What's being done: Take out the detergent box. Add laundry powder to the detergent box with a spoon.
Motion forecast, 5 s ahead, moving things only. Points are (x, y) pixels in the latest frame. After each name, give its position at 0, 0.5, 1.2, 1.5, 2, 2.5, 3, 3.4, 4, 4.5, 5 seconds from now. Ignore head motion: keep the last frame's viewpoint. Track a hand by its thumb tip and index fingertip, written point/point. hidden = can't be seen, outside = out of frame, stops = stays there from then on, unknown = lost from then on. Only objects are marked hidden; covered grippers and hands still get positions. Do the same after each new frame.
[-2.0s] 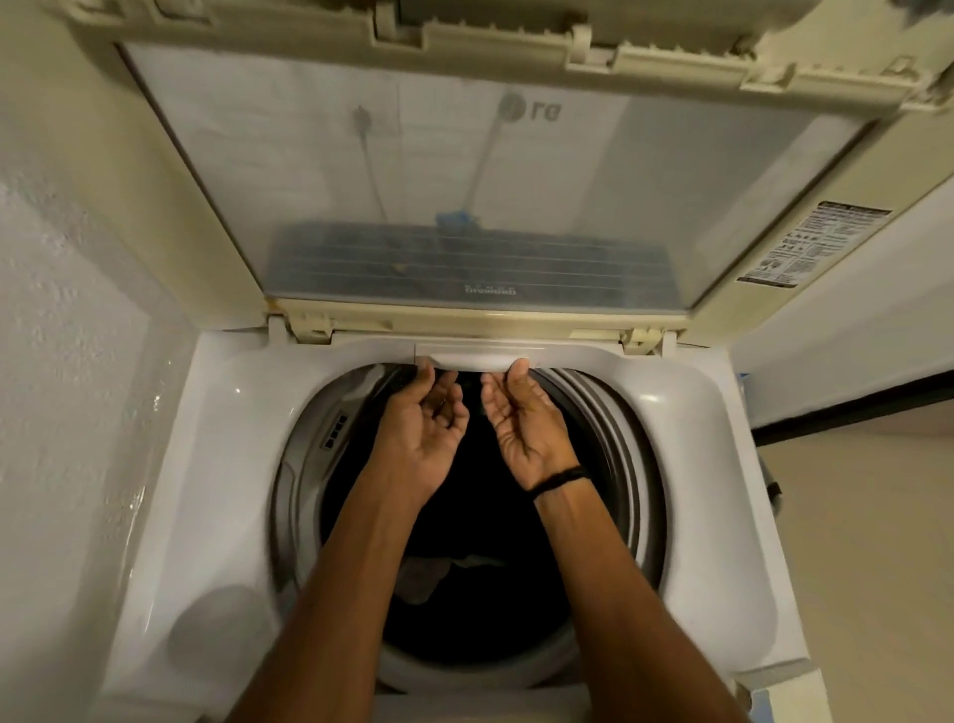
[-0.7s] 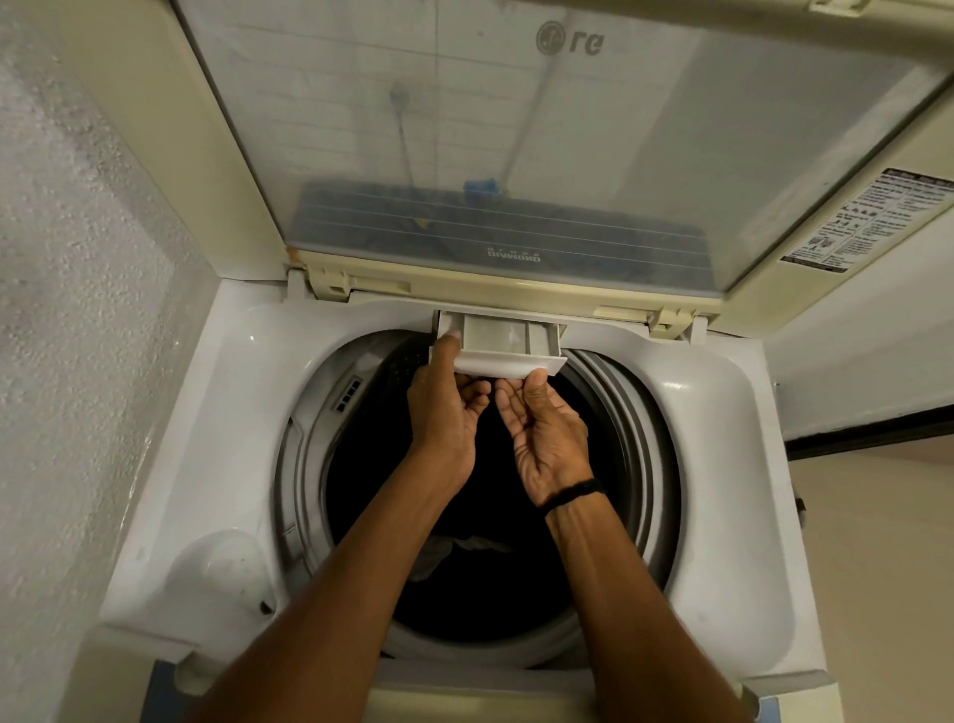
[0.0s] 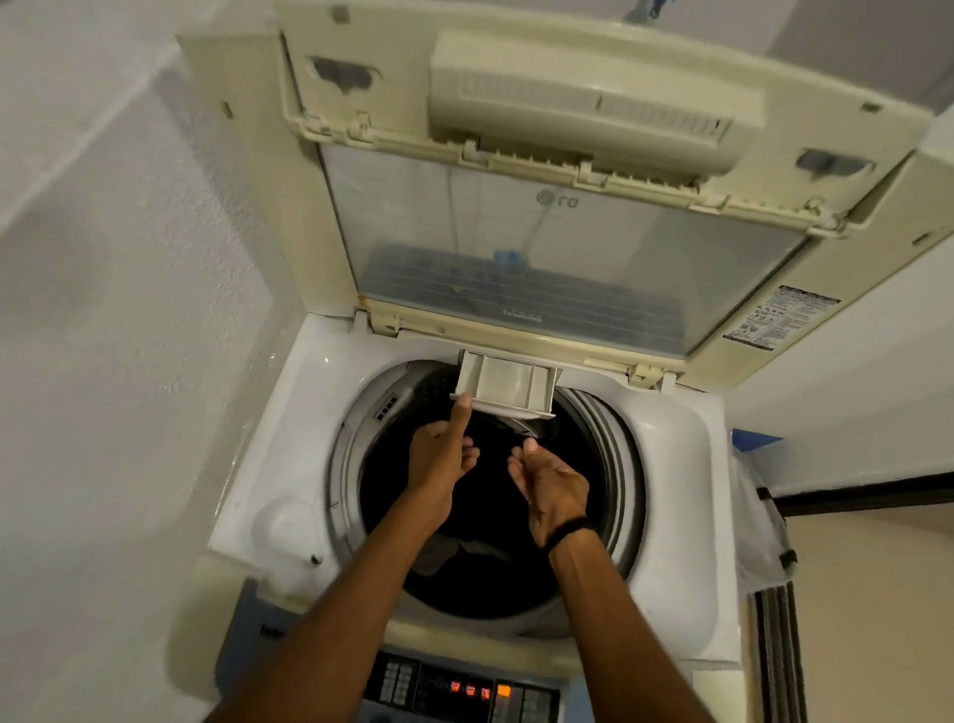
left hand: (463, 402)/(467, 429) (307, 489)/(331, 495) unknown
right hand: (524, 447)/(519, 448) (475, 459)/(467, 457) unknown

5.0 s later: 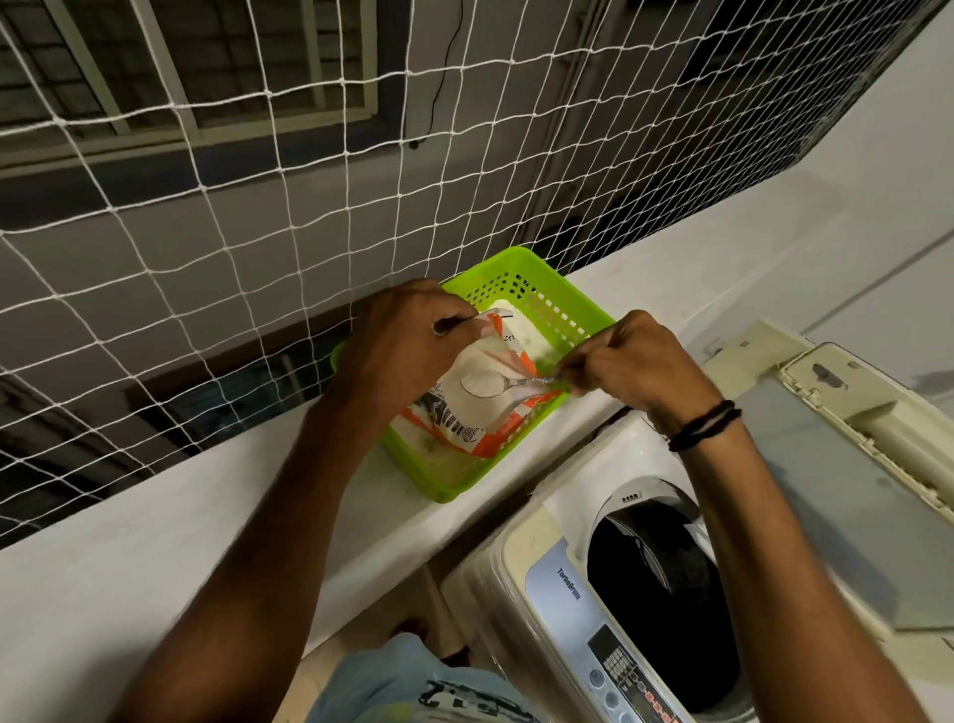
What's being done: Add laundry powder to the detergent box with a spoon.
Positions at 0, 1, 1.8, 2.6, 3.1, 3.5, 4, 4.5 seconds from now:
metal spoon: (519, 383) (766, 476) (827, 592) (810, 582) (830, 574) (811, 468) (550, 398) (499, 385)
white and orange laundry powder bag: (474, 388) (452, 364) stops
left hand: (490, 322)/(475, 317) (624, 409)/(661, 376) (724, 568)/(725, 543) (711, 565)/(714, 526) (732, 539)/(728, 500) (685, 423)/(699, 399) (404, 341)/(410, 311) (415, 337)/(426, 310)
right hand: (582, 374)/(560, 377) (797, 505)/(772, 485) (811, 607)/(801, 609) (788, 621)/(786, 600) (816, 603)/(813, 590) (773, 470)/(760, 460) (551, 379)/(546, 385) (523, 369)/(524, 366)

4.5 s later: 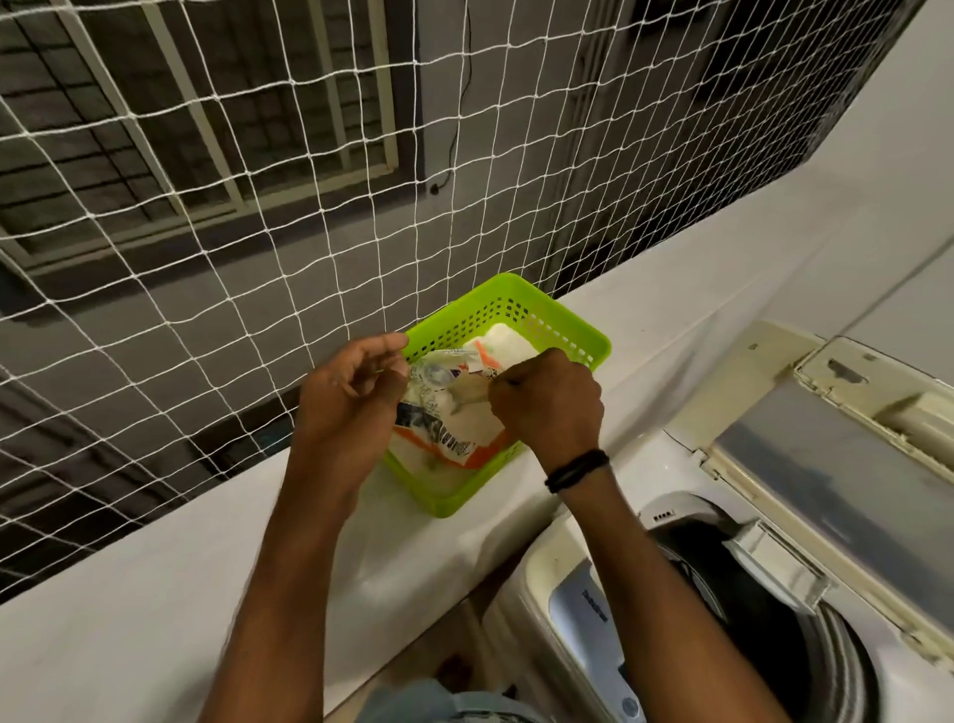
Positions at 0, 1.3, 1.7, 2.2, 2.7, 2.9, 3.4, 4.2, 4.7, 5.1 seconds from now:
metal spoon: (474, 398) (881, 580) (864, 597) (827, 591) (846, 582) (842, 537) (721, 398) (529, 394) (486, 393) (506, 393)
left hand: (399, 361)/(407, 336) (737, 518)/(749, 508) (751, 564)/(755, 575) (749, 554)/(751, 563) (758, 544)/(764, 549) (752, 509)/(759, 510) (688, 404)/(697, 389) (431, 354)/(445, 342) (413, 359)/(434, 351) (422, 352)/(438, 340)
right hand: (509, 385)/(513, 383) (947, 634)/(939, 614) (887, 626)/(893, 625) (843, 626)/(837, 607) (872, 609)/(866, 603) (885, 570)/(881, 563) (780, 413)/(763, 405) (552, 368)/(550, 382) (506, 375)/(496, 383) (546, 371)/(537, 376)

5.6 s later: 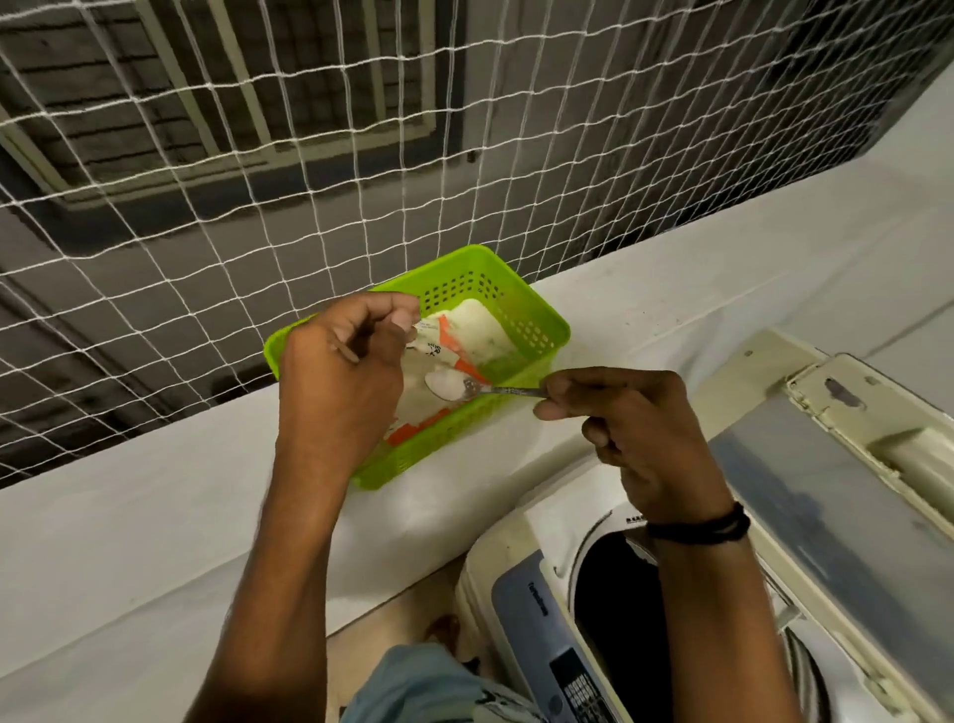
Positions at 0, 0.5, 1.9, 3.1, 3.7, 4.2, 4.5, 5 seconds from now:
metal spoon: (493, 389) (703, 462) (808, 607) (466, 390) (422, 399) (440, 384) (455, 385) (518, 396)
left hand: (399, 312)/(416, 302) (633, 394)/(658, 390) (717, 562)/(720, 539) (290, 309)/(359, 340) (328, 292)/(395, 342) (336, 298)/(393, 346) (345, 297)/(397, 345) (405, 307)/(445, 321)
right hand: (562, 390)/(549, 386) (784, 506)/(771, 494) (845, 649)/(835, 642) (503, 383)/(491, 388) (444, 366)/(453, 371) (486, 360)/(472, 373) (516, 378)/(497, 375) (591, 405)/(574, 394)

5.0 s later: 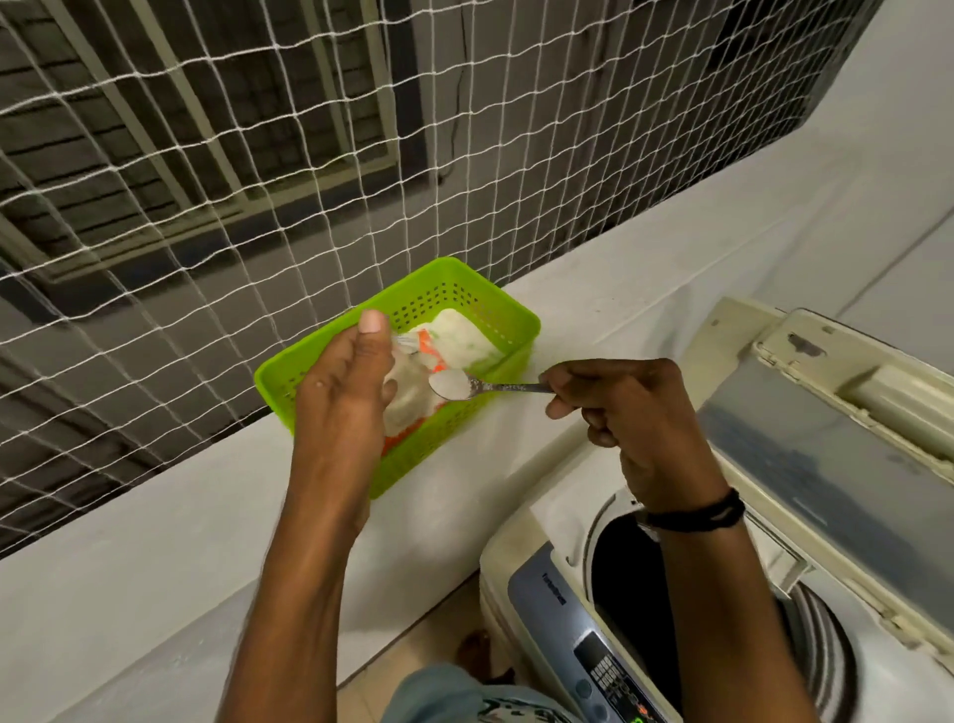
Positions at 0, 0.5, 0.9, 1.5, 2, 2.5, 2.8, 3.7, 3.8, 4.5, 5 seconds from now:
metal spoon: (496, 388) (730, 464) (832, 555) (796, 555) (805, 569) (743, 472) (594, 390) (390, 357) (386, 369) (415, 382) (403, 393)
white and orange laundry powder bag: (413, 385) (413, 385) (413, 385) (413, 385) (413, 385) (413, 385) (413, 385) (384, 385) (386, 386) (400, 388) (403, 393)
left hand: (374, 315)/(414, 325) (671, 377)/(682, 387) (727, 496)/(727, 496) (720, 515)/(709, 518) (722, 508)/(712, 513) (684, 432)/(685, 426) (489, 350)/(494, 320) (392, 308)/(391, 298) (389, 307)/(389, 298) (382, 317)/(382, 309) (361, 346)/(373, 327)
right hand: (563, 385)/(546, 378) (801, 497)/(790, 488) (865, 591)/(866, 588) (807, 579)/(804, 565) (837, 607)/(823, 602) (792, 508)/(783, 498) (655, 411)/(637, 401) (403, 363)/(415, 367) (406, 371)/(412, 371) (437, 359)/(432, 362) (435, 368)/(439, 372)

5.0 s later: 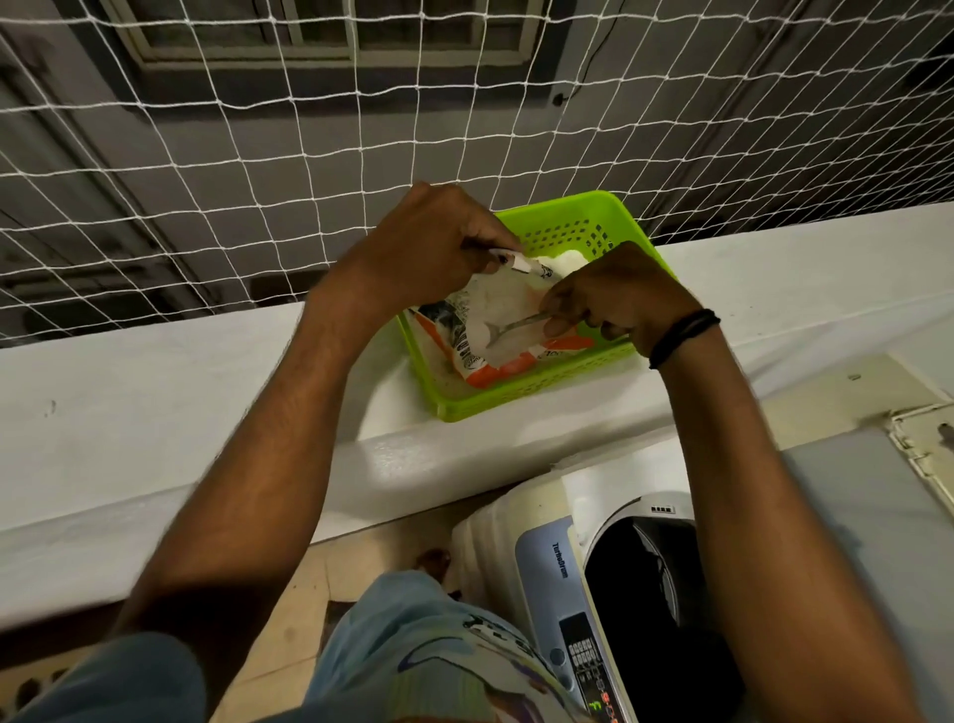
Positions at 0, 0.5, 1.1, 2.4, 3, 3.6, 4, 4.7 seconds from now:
metal spoon: (511, 325) (552, 314) (551, 313) (871, 611) (808, 634) (825, 651) (804, 607) (660, 380)
left hand: (496, 258)/(516, 242) (503, 242)/(520, 225) (507, 246)/(521, 226) (808, 499)/(847, 509) (739, 568)/(741, 561) (758, 551)/(762, 543) (750, 515)/(754, 507) (544, 314)/(561, 278)
right hand: (559, 312)/(555, 316) (598, 301)/(595, 302) (614, 310)/(599, 308) (935, 664)/(921, 654) (814, 666)/(816, 640) (836, 696)/(838, 690) (821, 660)/(822, 644) (715, 407)/(701, 394)

